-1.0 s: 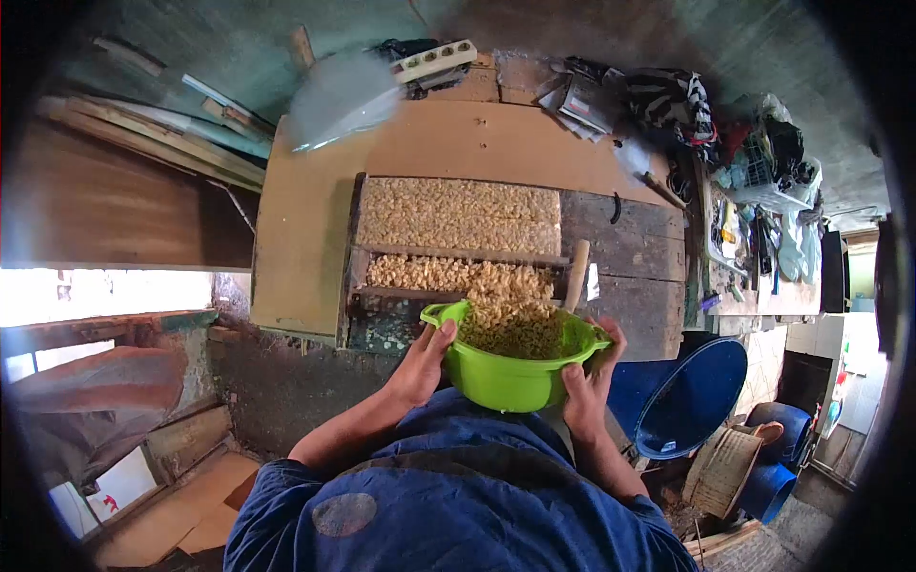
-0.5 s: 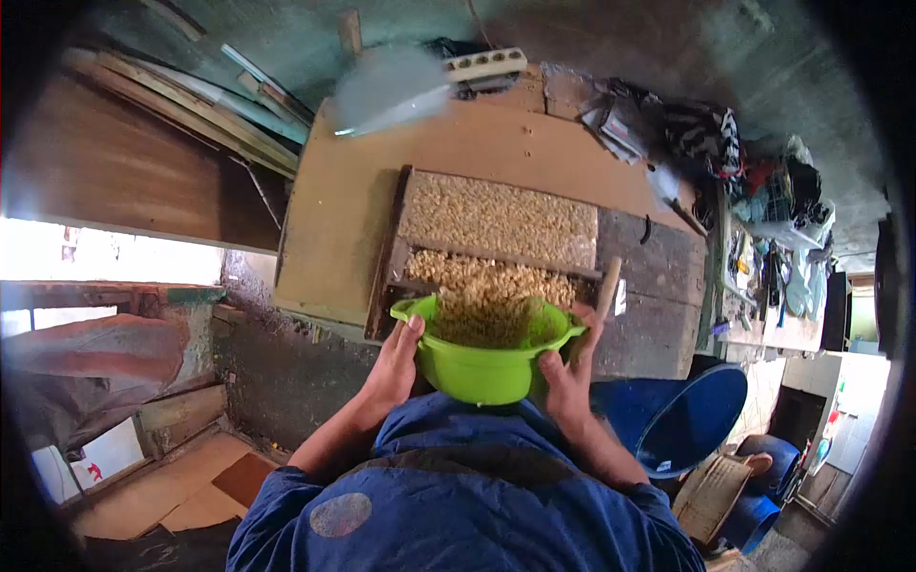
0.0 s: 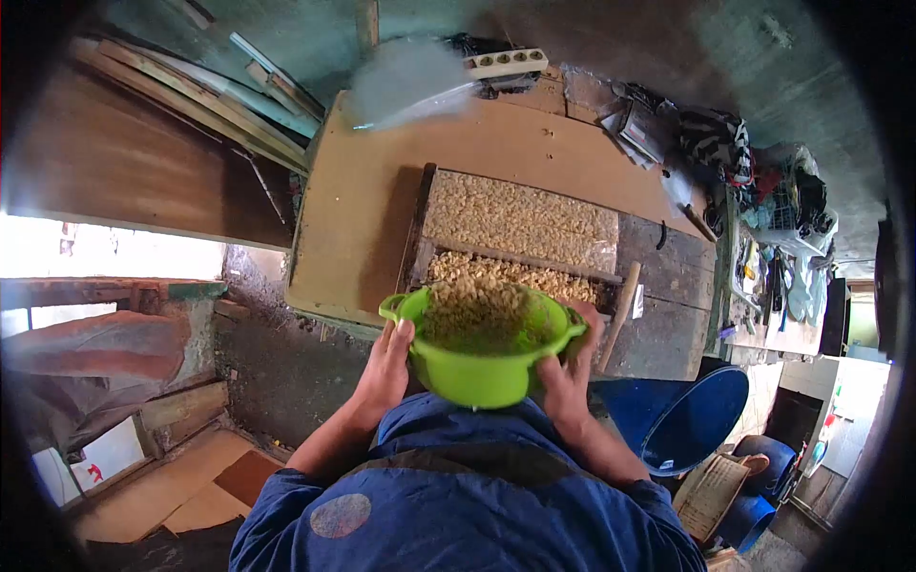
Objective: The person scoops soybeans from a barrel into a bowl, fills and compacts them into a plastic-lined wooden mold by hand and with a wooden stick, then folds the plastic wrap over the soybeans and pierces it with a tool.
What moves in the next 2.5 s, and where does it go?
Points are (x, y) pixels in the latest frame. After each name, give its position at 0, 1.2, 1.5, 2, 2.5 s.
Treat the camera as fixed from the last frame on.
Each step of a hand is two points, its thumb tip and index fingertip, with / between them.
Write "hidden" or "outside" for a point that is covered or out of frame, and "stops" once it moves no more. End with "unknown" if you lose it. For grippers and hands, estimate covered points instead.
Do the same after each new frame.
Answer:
green plastic bowl with handles: (481, 346) (599, 361) (581, 362) (496, 343) (504, 359)
left hand: (398, 321)/(426, 308) (533, 325)/(546, 317) (511, 327)/(526, 315) (411, 318)/(435, 302) (431, 335)/(455, 320)
right hand: (541, 368)/(577, 310) (646, 391)/(679, 349) (630, 379)/(662, 338) (547, 372)/(594, 317) (552, 400)/(596, 343)

